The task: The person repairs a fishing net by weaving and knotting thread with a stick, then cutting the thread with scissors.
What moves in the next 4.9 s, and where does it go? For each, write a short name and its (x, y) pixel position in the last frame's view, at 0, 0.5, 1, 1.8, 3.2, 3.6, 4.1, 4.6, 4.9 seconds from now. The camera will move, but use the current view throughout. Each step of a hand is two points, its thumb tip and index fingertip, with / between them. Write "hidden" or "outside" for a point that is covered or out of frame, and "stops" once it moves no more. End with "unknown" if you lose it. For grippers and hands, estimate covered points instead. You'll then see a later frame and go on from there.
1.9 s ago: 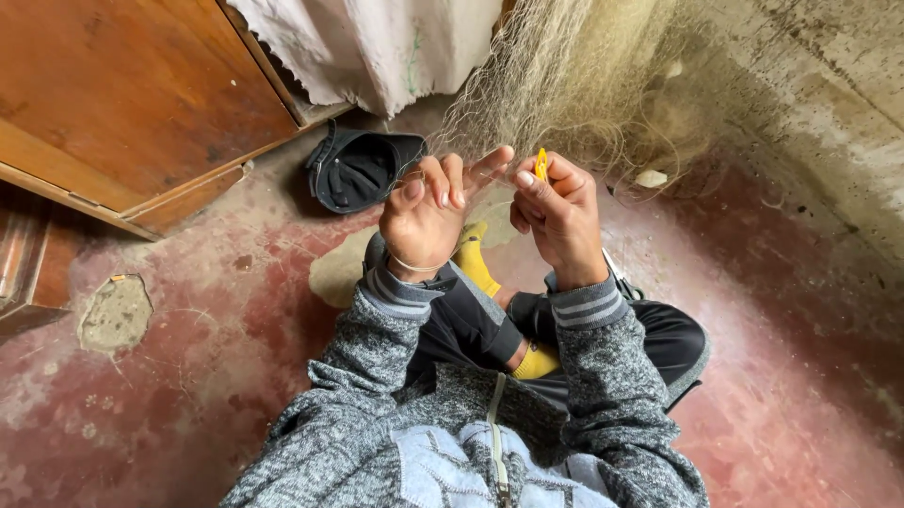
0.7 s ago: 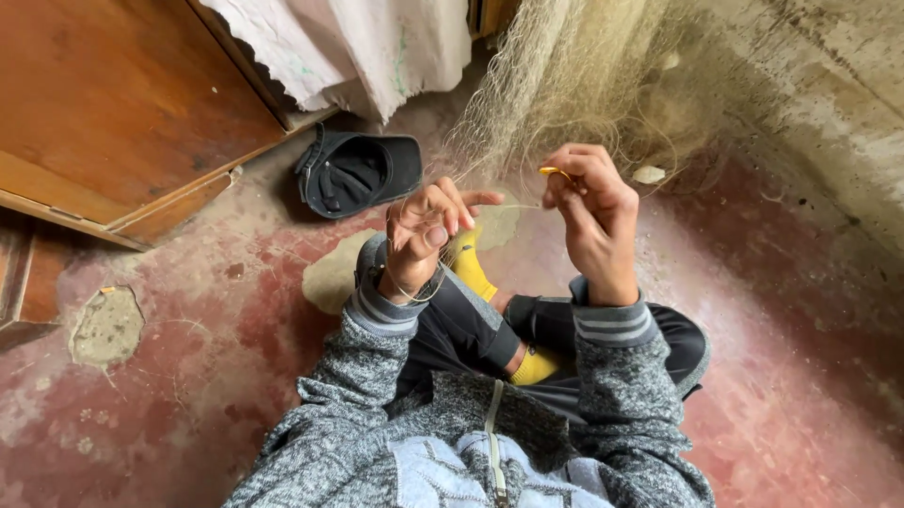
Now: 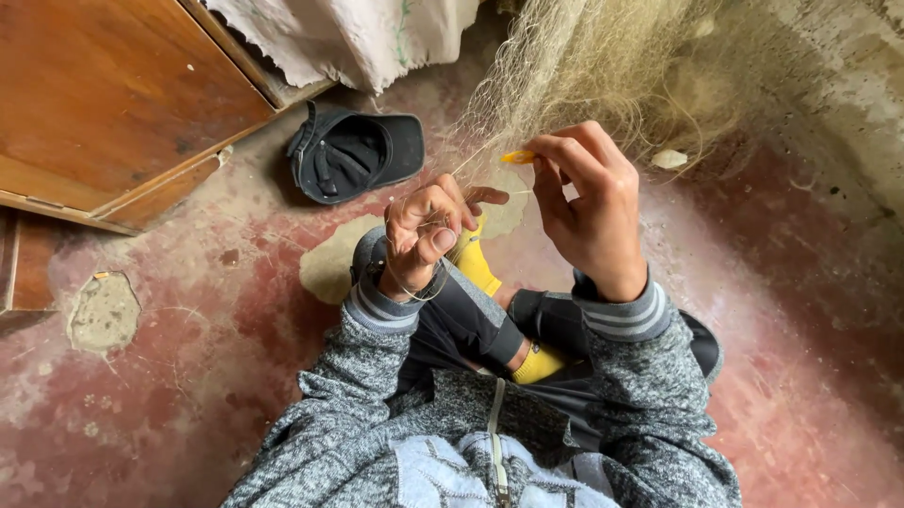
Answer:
yellow netting needle: (524, 157) (536, 163) (539, 169) (502, 217) (533, 202) (527, 199) (530, 194) (530, 206) (541, 207)
pale fishing net: (593, 73) (599, 72) (604, 76) (600, 79) (628, 98) (620, 96) (628, 95) (630, 96) (635, 97)
left hand: (451, 239)/(455, 241) (425, 228)/(440, 236) (421, 238)/(441, 246) (445, 227)/(458, 235) (501, 241)/(505, 240) (499, 243)/(503, 246) (498, 246)/(506, 248) (487, 240)/(497, 252) (493, 244)/(501, 253)
right hand: (537, 155)/(523, 150) (532, 164)/(530, 157) (534, 169)/(530, 169) (476, 246)/(493, 274) (537, 214)/(532, 197) (535, 208)/(527, 194) (534, 199)/(531, 176) (537, 192)/(531, 185) (561, 196)/(544, 186)

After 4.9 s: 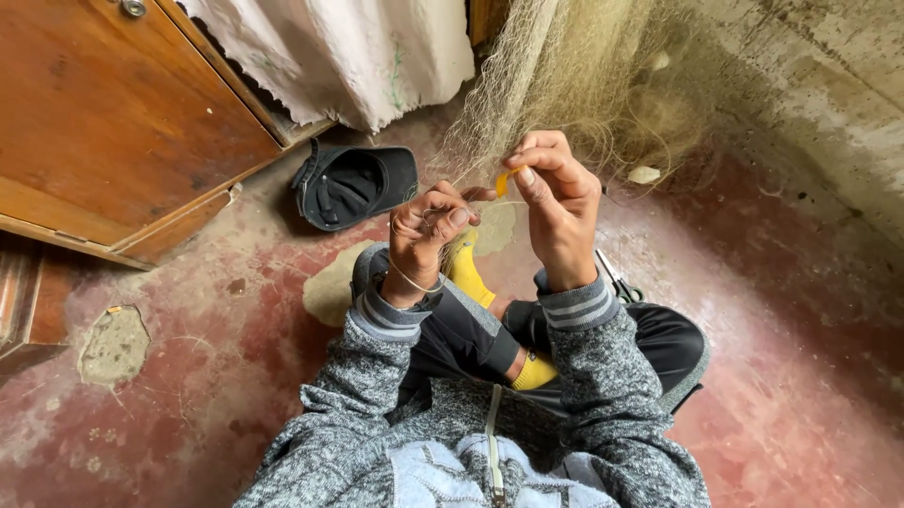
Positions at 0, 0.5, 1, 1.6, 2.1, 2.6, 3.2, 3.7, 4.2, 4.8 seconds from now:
yellow netting needle: (507, 178) (644, 222) (542, 239) (539, 225) (537, 229) (506, 273) (514, 282) (508, 285) (513, 283) (497, 285)
pale fishing net: (572, 82) (574, 83) (560, 89) (545, 88) (546, 91) (546, 86) (545, 89) (544, 89) (545, 90) (576, 81)
left hand: (470, 214)/(479, 224) (449, 221)/(461, 225) (455, 238)/(447, 242) (448, 231)/(427, 228) (438, 232)/(421, 232) (433, 242)/(417, 243) (425, 241)/(413, 245) (426, 243)/(413, 246) (432, 241)/(421, 242) (490, 186)/(486, 196)
right hand: (522, 166)/(509, 161) (672, 230)/(660, 214) (508, 233)/(500, 218) (501, 214)/(500, 187) (503, 216)/(493, 214) (475, 261)/(456, 257) (478, 268)/(462, 269) (475, 271)/(456, 269) (484, 271)/(462, 269) (481, 263)/(461, 259)

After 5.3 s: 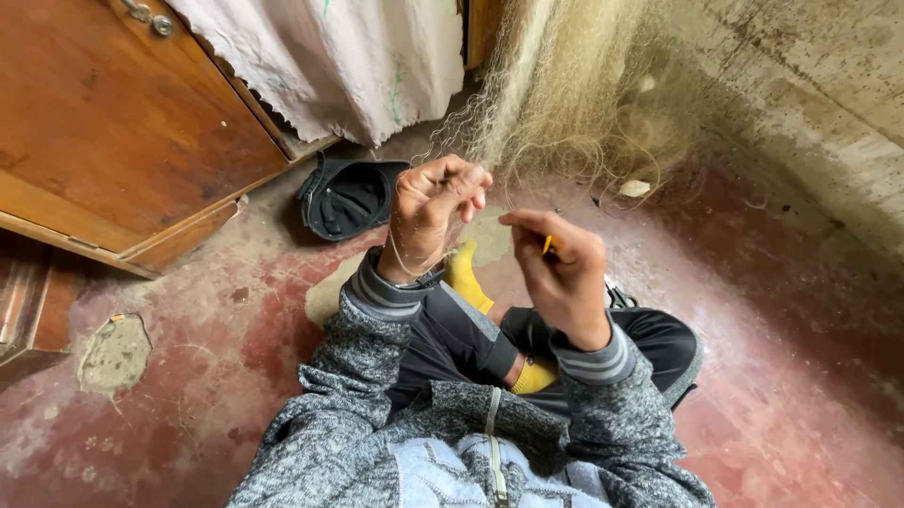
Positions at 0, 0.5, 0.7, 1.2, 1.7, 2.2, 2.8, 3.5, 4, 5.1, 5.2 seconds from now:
yellow netting needle: (548, 246) (577, 215) (574, 210) (523, 168) (529, 177) (554, 181) (539, 195) (525, 129) (493, 137) (578, 83) (557, 115)
pale fishing net: (565, 85) (551, 83) (547, 83) (535, 80) (542, 79) (567, 81) (572, 81) (549, 45) (527, 39) (540, 41) (539, 41)
left hand: (478, 172)/(485, 190) (459, 185)/(461, 171) (455, 195)/(458, 184) (438, 194)/(442, 186) (428, 182)/(437, 181) (447, 197)/(453, 197) (427, 220)/(466, 164) (450, 135)/(452, 139) (455, 124)/(460, 132) (481, 123)/(485, 133) (476, 122)/(483, 132)
right hand: (522, 239)/(498, 224) (546, 207)/(529, 202) (541, 200)/(527, 198) (480, 171)/(476, 170) (488, 178)/(486, 183) (515, 175)/(510, 179) (472, 204)/(456, 200) (511, 124)/(499, 123) (485, 135)/(476, 131) (588, 81)/(589, 73) (553, 108)/(547, 115)

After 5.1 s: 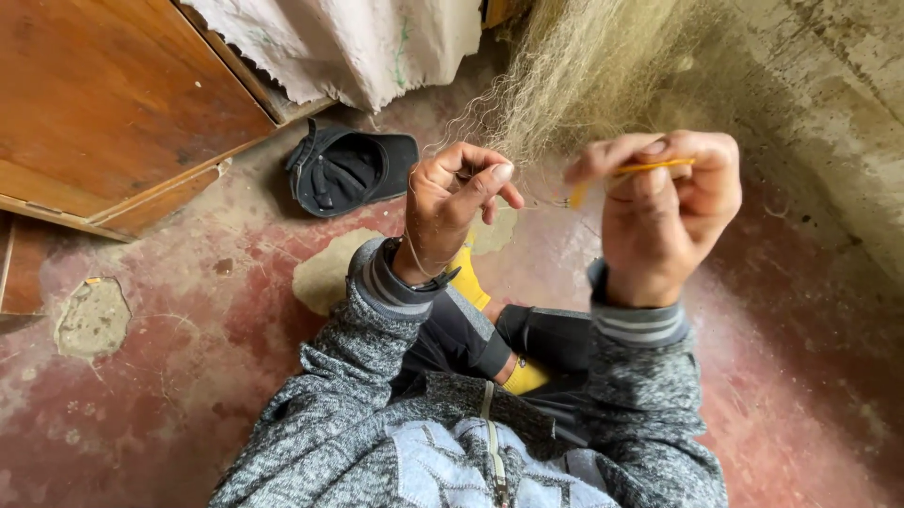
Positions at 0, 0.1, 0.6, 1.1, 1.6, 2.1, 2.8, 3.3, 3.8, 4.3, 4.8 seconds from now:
yellow netting needle: (643, 167) (609, 201) (534, 174) (545, 181) (549, 189) (516, 183) (666, 214) (560, 216) (529, 248) (528, 259) (526, 262)
pale fishing net: (593, 73) (591, 72) (605, 83) (605, 85) (599, 79) (603, 78) (600, 89) (600, 98) (618, 105) (618, 101) (610, 100)
left hand: (505, 167)/(508, 175) (499, 165)/(506, 172) (512, 170)/(514, 172) (510, 174)/(512, 176) (508, 178)/(510, 179) (507, 179)/(509, 177) (478, 169)/(485, 164) (490, 168)/(497, 142) (537, 169)/(540, 163) (530, 167)/(527, 181) (522, 172)/(516, 189)
right hand: (658, 169)/(660, 155) (605, 194)/(595, 194) (554, 171)/(542, 171) (548, 182)/(533, 180) (543, 186)/(548, 172) (524, 186)/(515, 174) (697, 237)/(702, 219) (544, 230)/(535, 227) (515, 273)/(501, 266) (516, 284)/(502, 284) (508, 290)/(493, 290)

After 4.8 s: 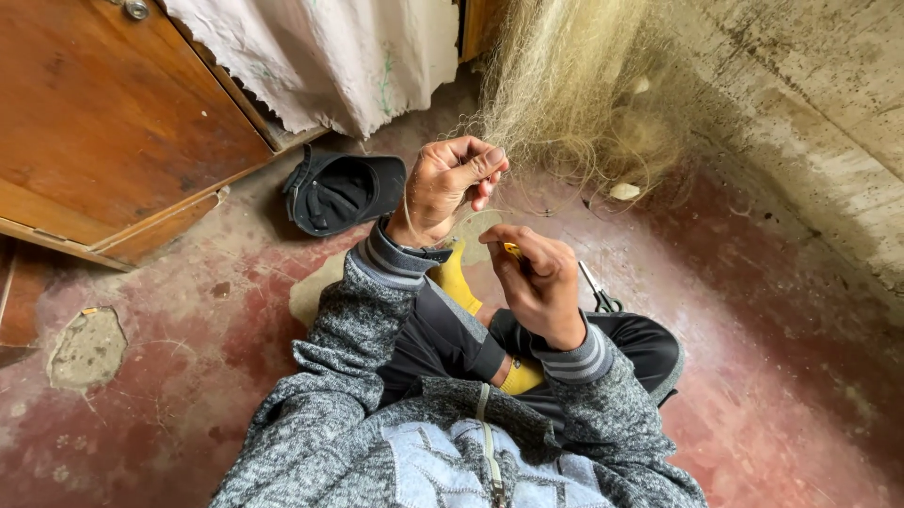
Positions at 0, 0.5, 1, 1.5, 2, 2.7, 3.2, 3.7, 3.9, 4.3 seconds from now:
yellow netting needle: (513, 250) (558, 340) (582, 416) (597, 462) stops
black and green scissors: (597, 292) (597, 292) (597, 292) (594, 285) (554, 256) (527, 309) (543, 246) (507, 226) stops
pale fishing net: (568, 85) (541, 60) (514, 17) (507, 35) (475, 44) (502, 63) (516, 71) stops
left hand: (501, 151)/(497, 168) (394, 145)/(442, 132) (378, 142)/(428, 150) (354, 160)/(415, 175) (343, 170)/(403, 181) (390, 188)/(445, 206) (393, 197)/(447, 216) (393, 202)/(444, 216) (391, 202)/(446, 217) (388, 209)/(446, 223)
right hand: (495, 247)/(482, 245) (504, 265)/(501, 261) (515, 242)/(514, 276) (587, 278)/(603, 281) (544, 243)/(543, 240) (539, 325)/(527, 310) (530, 281)/(544, 234) (508, 250)/(513, 212) (511, 248)/(515, 212) (509, 248)/(505, 211)

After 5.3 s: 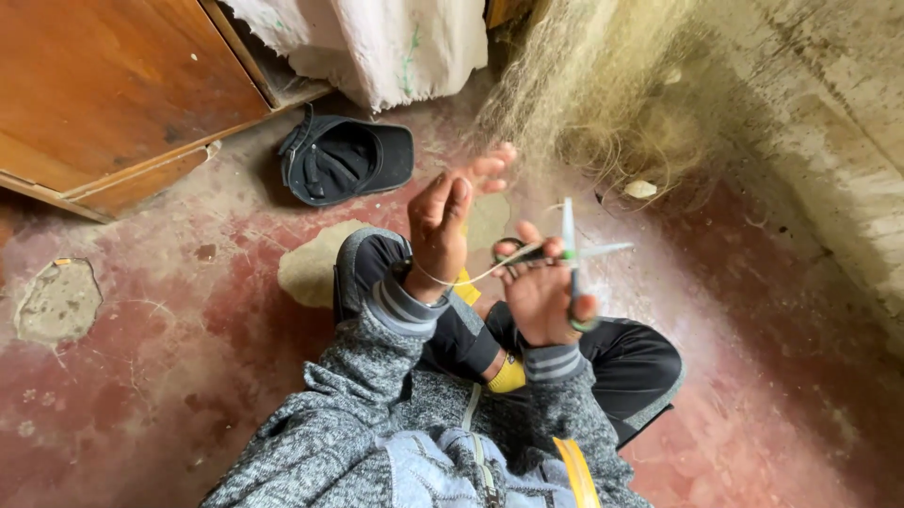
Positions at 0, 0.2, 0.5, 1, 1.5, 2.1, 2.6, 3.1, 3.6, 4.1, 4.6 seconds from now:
black and green scissors: (568, 255) (638, 312) (735, 355) (773, 362) (752, 281) (725, 296) (703, 232) (678, 217) (699, 225) (671, 346) (666, 358)
pale fishing net: (590, 82) (596, 98) (646, 143) (672, 167) (632, 153) (621, 171) (612, 145) (605, 122) (599, 126) (624, 160) (622, 166)
left hand: (460, 179)/(500, 160) (469, 178)/(477, 142) (513, 206)/(493, 152) (531, 200)/(517, 175) (504, 184)/(481, 165) (536, 217)/(544, 209) (554, 218)/(563, 178) (537, 196)/(556, 170) (514, 192)/(458, 138) (434, 203)/(527, 199) (413, 242)/(513, 274)
right hand: (595, 306)/(551, 251) (654, 365)/(630, 312) (799, 455)/(735, 368) (846, 476)/(781, 381) (829, 368)/(737, 273) (770, 364)/(697, 281) (767, 289)/(682, 203) (752, 265)/(666, 180) (770, 274)/(681, 190) (703, 401)/(660, 320) (686, 419)/(651, 335)

